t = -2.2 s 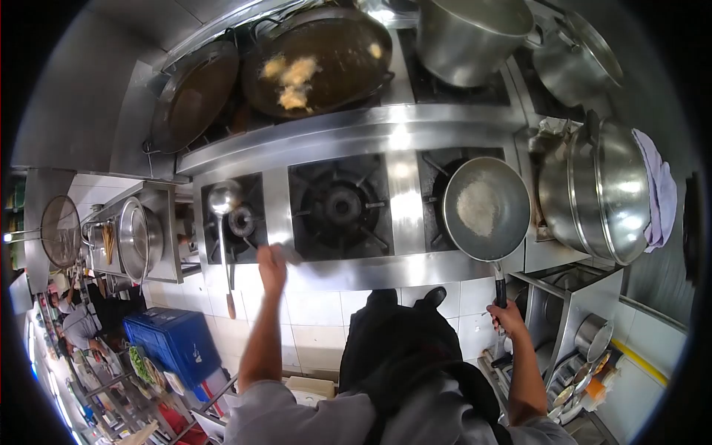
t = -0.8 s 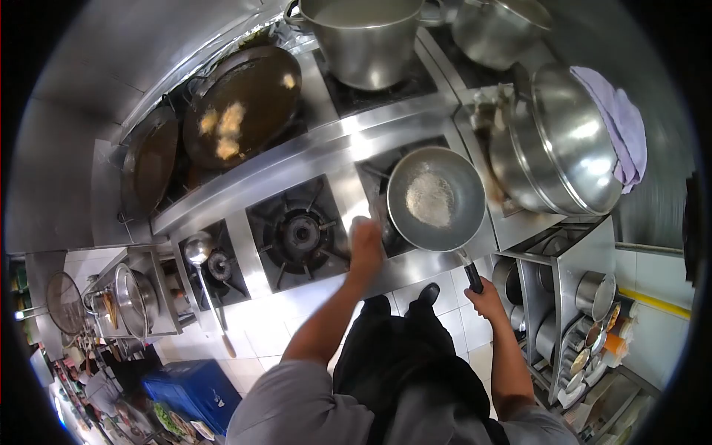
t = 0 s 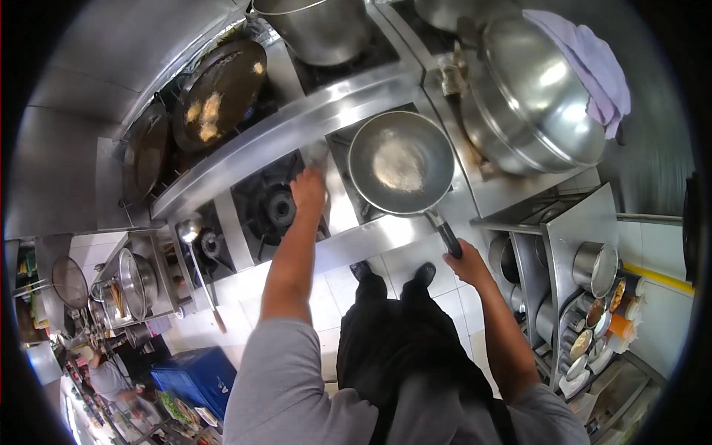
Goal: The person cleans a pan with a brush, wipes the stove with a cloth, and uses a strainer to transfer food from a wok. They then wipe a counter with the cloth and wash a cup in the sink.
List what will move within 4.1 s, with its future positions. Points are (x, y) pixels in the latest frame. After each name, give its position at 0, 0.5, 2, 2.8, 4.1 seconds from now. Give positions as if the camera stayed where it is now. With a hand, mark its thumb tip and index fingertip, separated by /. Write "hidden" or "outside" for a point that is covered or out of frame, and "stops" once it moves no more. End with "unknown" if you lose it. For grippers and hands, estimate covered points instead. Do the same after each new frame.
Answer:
small grey cleaning cloth: (315, 159) (331, 187) (333, 211) (255, 130) (259, 132)
left hand: (320, 185)/(320, 178) (329, 200)/(329, 196) (332, 211)/(332, 206) (266, 148)/(260, 133) (257, 143)/(252, 135)

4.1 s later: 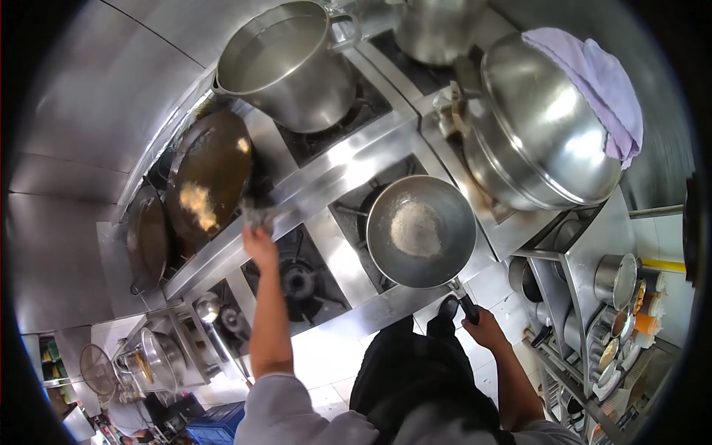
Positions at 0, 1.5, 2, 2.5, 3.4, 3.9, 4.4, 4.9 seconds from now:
grey frying pan with black handle: (421, 233) (418, 232) (421, 232) (429, 231) (418, 231) (416, 232) (407, 219) (356, 250)
small grey cleaning cloth: (258, 216) (401, 141) (386, 118) (198, 271) (260, 215) (401, 151) (384, 297) (252, 364)
left hand: (259, 228)/(252, 219) (387, 144)/(398, 127) (381, 144)/(385, 128) (200, 274)/(195, 274) (266, 224)/(254, 216) (383, 167)/(394, 161) (364, 312)/(374, 303) (266, 367)/(263, 364)
right hand: (466, 322)/(472, 319) (465, 323)/(472, 319) (464, 323)/(471, 321) (463, 324)/(467, 324) (463, 322)/(469, 319) (467, 323)/(472, 313) (466, 305)/(471, 299) (432, 319)/(434, 309)

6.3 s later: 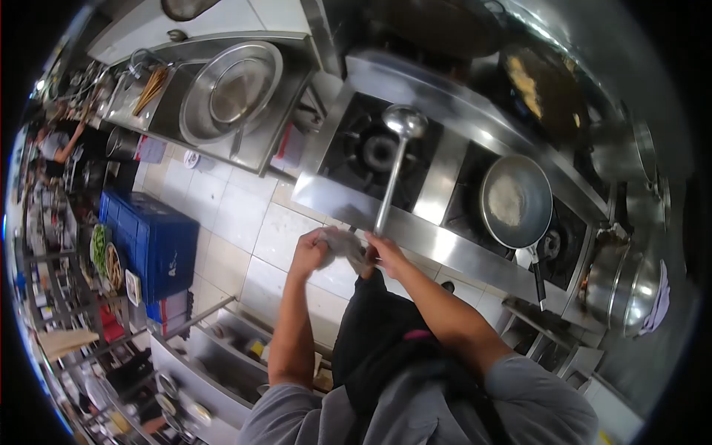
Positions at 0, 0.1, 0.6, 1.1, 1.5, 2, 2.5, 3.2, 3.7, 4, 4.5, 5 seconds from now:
small grey cleaning cloth: (343, 247) (345, 222) (339, 148) (423, 106) (340, 120) (273, 329) (244, 322) (151, 230) (112, 136) (114, 126) (115, 112) (137, 100)
long steel ladle with wooden grip: (393, 181) (403, 184) (513, 244) (513, 233) (508, 234) (494, 247) stops
left hand: (328, 246)/(339, 233) (340, 238)/(350, 220) (333, 162)/(345, 141) (416, 105)/(416, 104) (323, 137)/(335, 130) (276, 326)/(276, 324) (243, 320)/(247, 321) (151, 229)/(150, 218) (114, 139)/(112, 135) (107, 132)/(112, 123) (119, 112)/(115, 108) (135, 106)/(136, 101)
right hand: (373, 235)/(373, 248) (383, 237)/(385, 250) (488, 314)/(490, 324) (494, 310)/(507, 299) (492, 297)/(505, 285) (486, 261)/(498, 239) (212, 257)/(205, 242) (139, 199)/(138, 190) (128, 137)/(131, 132) (133, 121)/(136, 119) (128, 110)/(138, 104) (140, 112)/(143, 103)

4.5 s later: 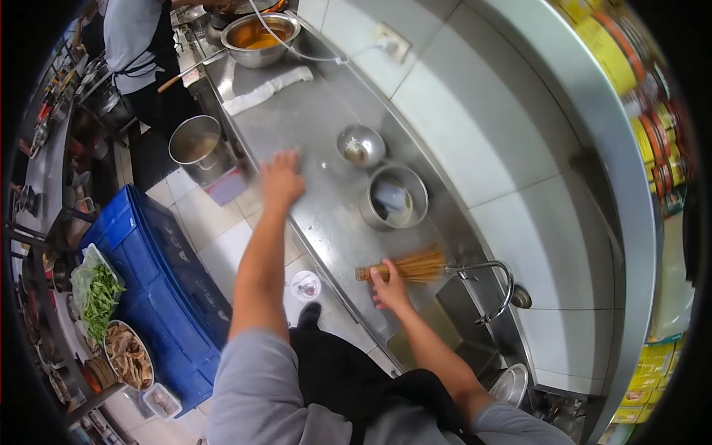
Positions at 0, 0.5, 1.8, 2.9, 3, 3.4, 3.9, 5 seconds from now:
small grey cleaning cloth: (286, 162) (390, 261) (424, 295) (452, 322) (457, 329) (423, 346) (416, 328) (407, 328)
bamboo wok brush: (405, 268) (431, 289) (442, 322) (404, 254) stops
left hand: (298, 178)/(292, 154) (378, 265)/(386, 257) (412, 305)/(426, 295) (461, 312)/(460, 317) (469, 317)/(467, 320) (438, 321)/(429, 318) (416, 352)/(413, 346) (418, 350)/(413, 343)
right hand: (374, 272)/(385, 266) (408, 319)/(418, 307) (435, 375)/(441, 361) (468, 323)/(462, 317) (471, 331)/(464, 324) (420, 349)/(416, 350) (403, 336)/(406, 332) (399, 336)/(401, 329)

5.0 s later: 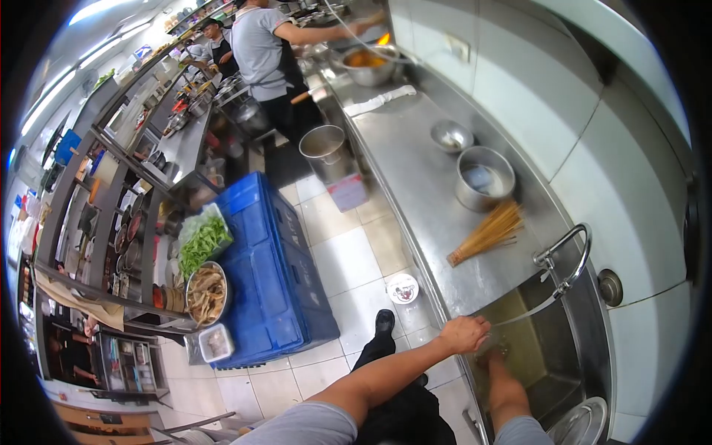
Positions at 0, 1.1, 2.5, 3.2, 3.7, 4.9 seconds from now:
small grey cleaning cloth: (491, 346) (523, 303) (517, 323) (516, 326) (510, 324) (506, 321)
left hand: (487, 338)/(483, 330) (518, 320)/(512, 320) (544, 304)/(530, 306) (529, 310)/(526, 309) (525, 290)/(519, 300) (516, 283)/(513, 288)
right hand: (479, 353)/(485, 347) (535, 291)/(532, 297) (519, 324)/(525, 318) (526, 315)/(523, 313) (524, 307)/(512, 301) (523, 308)/(513, 301)

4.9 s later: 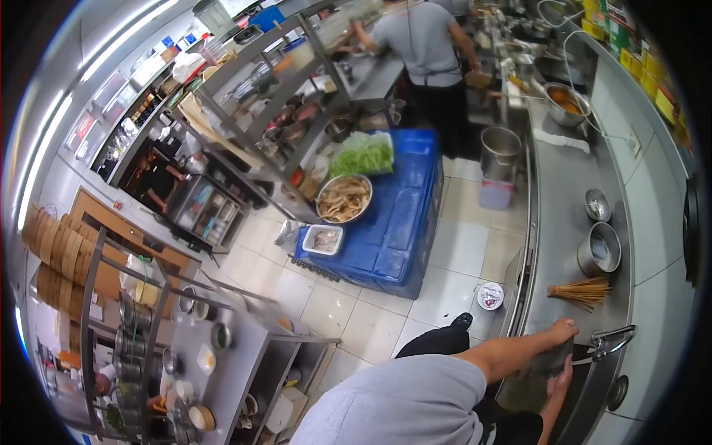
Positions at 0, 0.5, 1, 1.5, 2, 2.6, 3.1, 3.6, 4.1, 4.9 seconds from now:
small grey cleaning cloth: (553, 358) (561, 363) (574, 356) (556, 364) (559, 370) (559, 371) (556, 359) (546, 361) (540, 372) (553, 370)
left hand: (578, 333)/(574, 337) (577, 353)/(571, 349) (581, 348)/(574, 346) (579, 357)/(569, 356) (577, 354)/(574, 356) (572, 355)/(566, 360) (579, 336)/(570, 346) (572, 352)/(563, 355) (566, 363)/(558, 360) (574, 359)/(568, 361)
right hand: (568, 358)/(565, 350) (578, 352)/(567, 346) (578, 351)/(571, 346) (569, 355)/(563, 348) (574, 364)/(569, 360) (570, 364)/(562, 358) (566, 368)/(565, 363) (558, 363)/(554, 362) stops

